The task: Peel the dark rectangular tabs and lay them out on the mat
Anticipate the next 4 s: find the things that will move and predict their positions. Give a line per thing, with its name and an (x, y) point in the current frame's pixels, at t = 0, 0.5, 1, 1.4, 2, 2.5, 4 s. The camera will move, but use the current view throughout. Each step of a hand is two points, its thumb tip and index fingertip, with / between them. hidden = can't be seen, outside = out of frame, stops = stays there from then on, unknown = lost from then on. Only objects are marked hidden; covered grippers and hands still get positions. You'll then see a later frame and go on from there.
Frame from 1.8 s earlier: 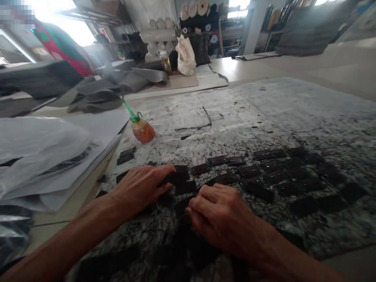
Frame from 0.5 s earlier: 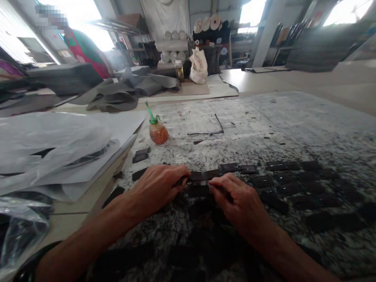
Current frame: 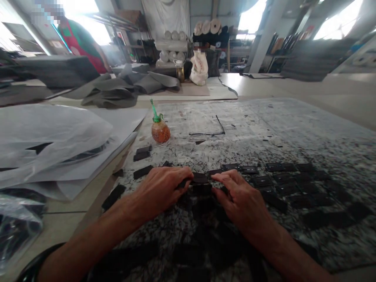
dark glossy rectangular tab: (200, 178) (199, 177) (198, 179) (202, 176) (201, 172) (198, 171) (192, 162)
small stack of dark tabs: (183, 183) (185, 182) (182, 182) (179, 179) (176, 168) (176, 168) (170, 161)
left hand: (187, 182)/(191, 184) (188, 182)/(192, 184) (187, 181)/(191, 183) (187, 178)/(190, 182) (189, 169)/(188, 175) (189, 170)/(189, 175) (184, 163)/(185, 167)
right hand: (217, 188)/(210, 178) (210, 183)/(206, 185) (204, 184)/(199, 178) (213, 182)/(209, 168) (214, 178)/(208, 170) (209, 175)/(209, 177) (208, 177)/(206, 170)

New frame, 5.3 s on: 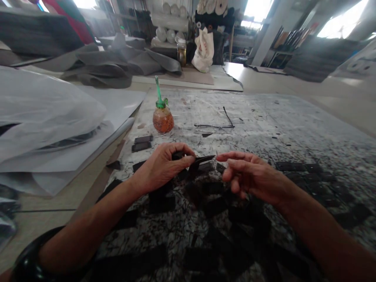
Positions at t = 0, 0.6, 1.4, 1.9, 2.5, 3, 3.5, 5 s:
dark glossy rectangular tab: (204, 158) (230, 143) (224, 142) (228, 129) (221, 146) (223, 150) (223, 150) (218, 147)
small stack of dark tabs: (178, 155) (182, 157) (178, 154) (171, 151) (206, 142) hidden hidden (207, 143)
left hand: (194, 158)/(195, 163) (199, 157)/(199, 164) (199, 155)/(198, 162) (192, 152)/(189, 162) (210, 141)/(217, 139) (216, 153)/(214, 147) (213, 157)/(214, 150) (216, 151)/(214, 144)
right hand: (225, 164)/(216, 160) (243, 126)/(239, 127) (247, 118)/(245, 118) (252, 97)/(247, 107) (226, 128)/(219, 131) (223, 132)/(217, 135) (223, 134)/(216, 137) (346, 169)/(336, 182)

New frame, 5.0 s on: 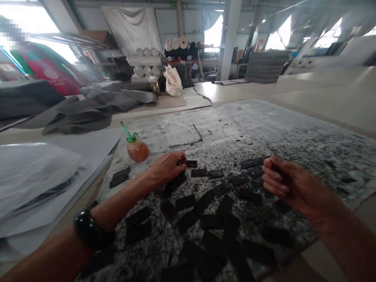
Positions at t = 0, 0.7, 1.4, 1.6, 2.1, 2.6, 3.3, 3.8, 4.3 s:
small stack of dark tabs: (179, 162) (172, 160) (165, 158) (169, 162) (163, 162) (166, 162) (171, 162) (166, 151) (164, 238)
dark rectangular tab: hidden hidden hidden hidden hidden hidden hidden (177, 163) (208, 247)
right hand: (268, 161)/(268, 172) (195, 160)/(195, 155) stops

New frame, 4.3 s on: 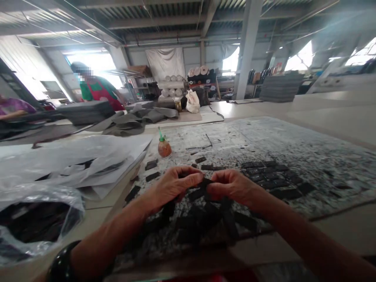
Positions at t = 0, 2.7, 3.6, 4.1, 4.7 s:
dark rectangular tab: (204, 185) (222, 178) stops

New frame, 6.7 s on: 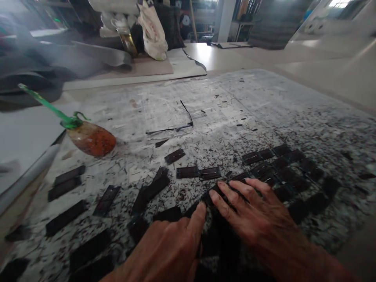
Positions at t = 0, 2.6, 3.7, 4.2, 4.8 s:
right hand: (228, 210)/(212, 194) (260, 220)/(241, 220) (234, 198)/(226, 192) (229, 197)/(223, 192) (232, 194)/(225, 189)

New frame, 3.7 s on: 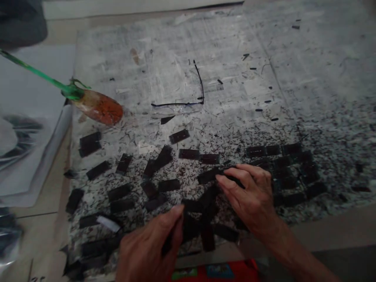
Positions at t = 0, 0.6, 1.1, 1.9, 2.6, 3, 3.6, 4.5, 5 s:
small stack of dark tabs: (168, 241) hidden hidden hidden hidden hidden hidden (202, 199) (211, 208)
left hand: (178, 225)/(183, 213) (205, 184)/(208, 182) (204, 185)/(208, 182) (202, 194)/(214, 176) (204, 195)/(216, 181) (210, 196)/(223, 184) (210, 195)/(224, 184) (210, 189)/(219, 184) (213, 200)/(224, 189)
right hand: (223, 185)/(218, 179) (220, 182)/(216, 177) (223, 181)/(218, 176) (225, 185)/(218, 181) (225, 178)/(228, 163) (223, 181)/(233, 160) (238, 200)/(243, 176) (267, 206)/(265, 205) (244, 200)/(244, 192)

